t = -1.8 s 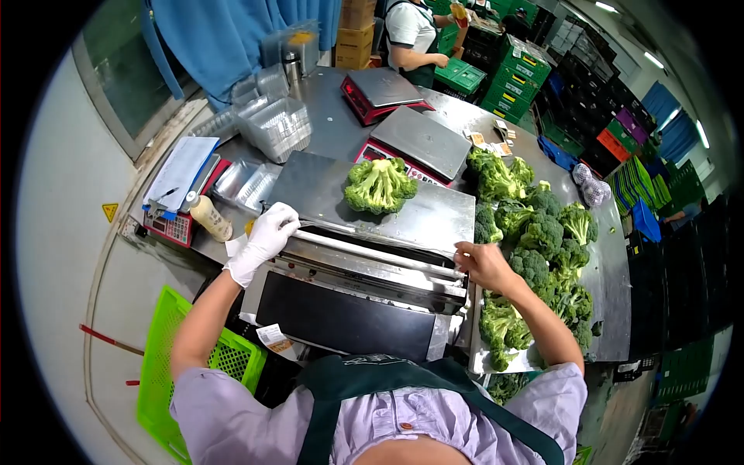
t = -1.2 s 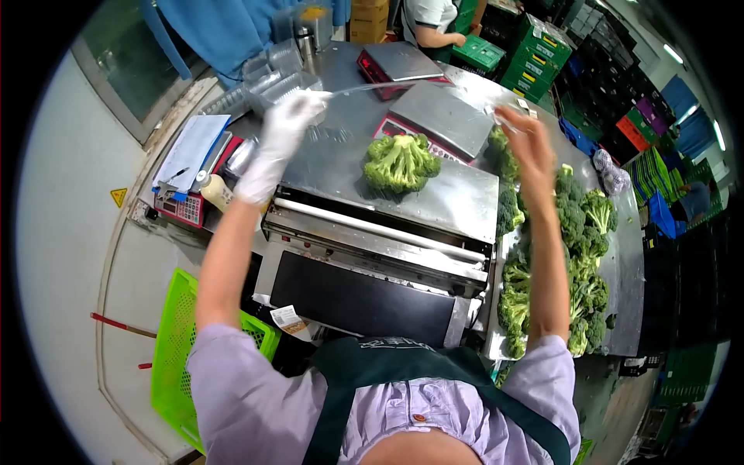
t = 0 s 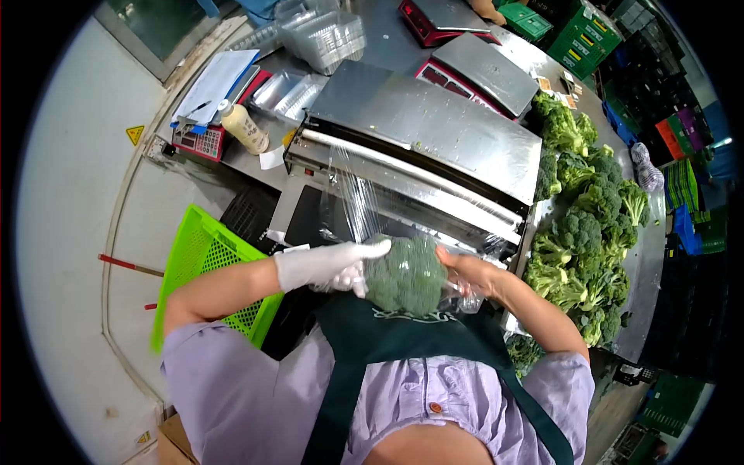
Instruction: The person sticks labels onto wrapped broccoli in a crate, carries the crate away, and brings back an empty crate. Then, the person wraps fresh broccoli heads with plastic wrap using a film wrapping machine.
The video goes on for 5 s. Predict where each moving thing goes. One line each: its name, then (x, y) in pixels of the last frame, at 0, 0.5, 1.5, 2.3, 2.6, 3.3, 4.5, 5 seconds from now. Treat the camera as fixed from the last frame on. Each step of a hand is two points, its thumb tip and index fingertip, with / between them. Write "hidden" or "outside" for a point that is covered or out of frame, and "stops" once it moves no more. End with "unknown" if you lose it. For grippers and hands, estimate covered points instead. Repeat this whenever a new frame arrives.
broccoli head: (406, 276) (399, 268) (420, 288) (427, 385) (441, 377) (465, 363) (344, 320) (292, 299)
left hand: (386, 242)/(369, 287) (366, 261)/(350, 288) (402, 251)/(405, 246) (425, 357)/(459, 335) (430, 326)/(450, 318) (436, 372)/(460, 311) (336, 352)/(309, 278) (272, 309)/(272, 279)
right hand: (437, 243)/(433, 274) (491, 277)/(504, 263) (457, 269)/(460, 275) (529, 289)/(545, 288) (360, 313)/(373, 311) (410, 316)/(392, 340) (390, 284)/(367, 272) (341, 283)/(319, 296)

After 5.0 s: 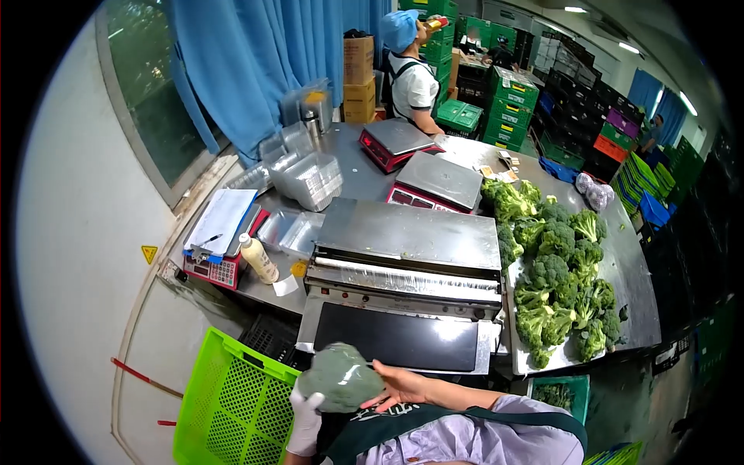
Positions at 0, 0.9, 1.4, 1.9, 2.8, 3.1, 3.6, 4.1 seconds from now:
broccoli head: (341, 378) (241, 396) (229, 378) (222, 370) (242, 372) stops
left hand: (321, 393)/(313, 373) (227, 405)/(234, 403) (213, 383)/(223, 381) (208, 372)/(220, 378) (227, 372)/(239, 385) (233, 371)/(244, 383) (235, 370)/(245, 386) (241, 382)/(241, 380)
right hand: (375, 361)/(357, 381) (349, 383)/(349, 390) (350, 378)/(350, 385) (331, 393)/(333, 389) (313, 425)/(310, 423) (321, 424)/(312, 424) (324, 426)/(308, 424) (354, 412)/(350, 406)

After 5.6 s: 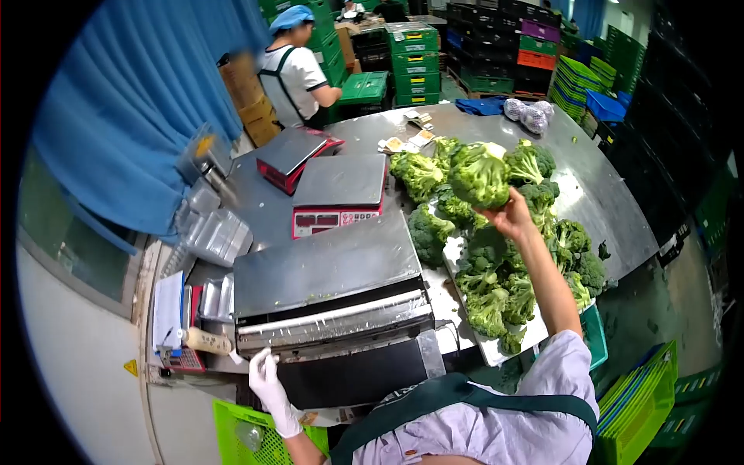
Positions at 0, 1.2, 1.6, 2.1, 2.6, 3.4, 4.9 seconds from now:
broccoli head: (479, 177) (305, 267) (307, 260) (312, 248) (312, 249) (312, 250) (316, 259)
left hand: (268, 359)/(267, 352) (295, 285)/(286, 258) (304, 284)/(297, 250) (310, 268)/(304, 238) (307, 270)/(303, 240) (306, 272)/(303, 243) (279, 352)/(279, 352)
right hand: (504, 183)/(485, 185) (334, 261)/(333, 254) (325, 268)/(321, 264) (326, 271)/(323, 253) (327, 258)/(332, 253) (326, 264)/(325, 261) (411, 326)/(410, 326)

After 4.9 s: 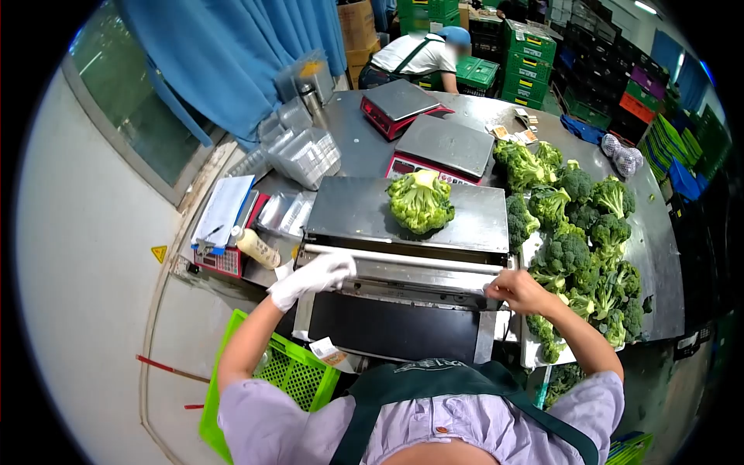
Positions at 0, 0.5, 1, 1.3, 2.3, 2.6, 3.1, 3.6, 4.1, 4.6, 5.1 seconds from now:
broccoli head: (421, 202) (421, 202) (416, 209) (406, 306) (400, 355) (407, 357) (400, 390) (404, 407) (402, 415) (413, 378) (264, 388)
left hand: (351, 278)/(350, 278) (400, 201)/(400, 165) (401, 236)/(395, 190) (386, 331)/(389, 294) (336, 338)/(333, 347) (369, 341)/(363, 347) (389, 362)/(406, 346) (409, 375)/(424, 370) (387, 362)/(404, 353) (370, 390)/(388, 358) (244, 397)/(254, 383)
right hand: (493, 294)/(492, 294) (455, 205)/(464, 155) (435, 239)/(443, 187) (433, 324)/(438, 285) (472, 331)/(482, 352) (459, 335)/(463, 345) (407, 351)/(433, 354) (420, 312)/(459, 313) (339, 414)/(349, 400) (414, 312)/(396, 344) (308, 344)/(308, 346)

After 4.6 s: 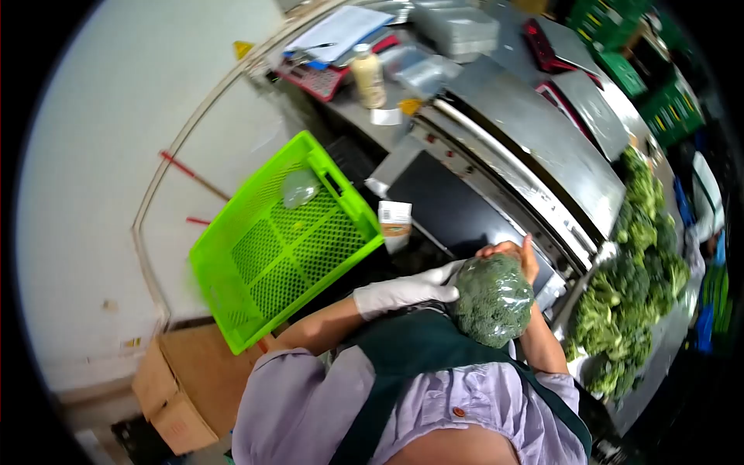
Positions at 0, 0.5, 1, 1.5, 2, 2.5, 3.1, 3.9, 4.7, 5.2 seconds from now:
broccoli head: (492, 299) (305, 227) (269, 209) stops
broccoli head: (625, 277) (625, 277) (625, 277) (625, 277) (625, 277) (628, 281) (649, 187) (612, 123) (571, 121) (565, 145)
left hand: (459, 289)/(475, 262) (274, 229)/(293, 217) (263, 215)/(261, 222) (256, 214)/(253, 212) (352, 137)/(350, 129) (409, 147)/(407, 133) (413, 163)/(412, 154) (424, 172)/(425, 164) (442, 165)/(442, 158) (490, 147)/(511, 149)
right hand: (528, 233)/(497, 253) (403, 200)/(395, 203) (418, 254)/(414, 261) (451, 265)/(448, 267) (603, 318)/(605, 315) (634, 299)/(652, 276) (655, 205)/(669, 193) (613, 130)/(631, 115) (588, 119)/(577, 119) (593, 176)/(598, 160)

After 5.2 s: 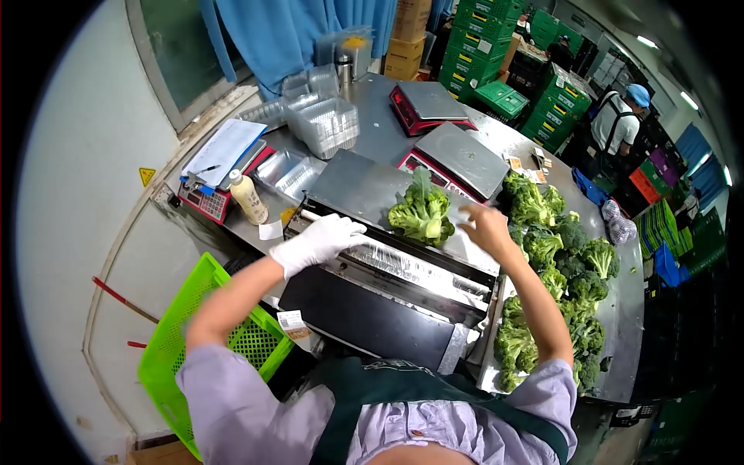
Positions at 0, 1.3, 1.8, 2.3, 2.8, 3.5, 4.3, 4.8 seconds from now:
broccoli head: (422, 213) (420, 208) (412, 274) (387, 347) (390, 344) (411, 375) (404, 403) (412, 399)
left hand: (347, 244)/(366, 239) (405, 235)/(409, 179) (408, 274)/(400, 276) (360, 309)/(356, 358) (326, 302)/(324, 303) (412, 339)/(414, 343) (417, 374)/(415, 379) (378, 337)/(392, 338)
right hand: (458, 229)/(459, 213) (422, 251)/(443, 198) (432, 288)/(441, 261) (417, 324)/(398, 345) (451, 340)/(448, 357) (433, 346)/(439, 351) (424, 325)/(443, 326) (389, 392)/(370, 384)

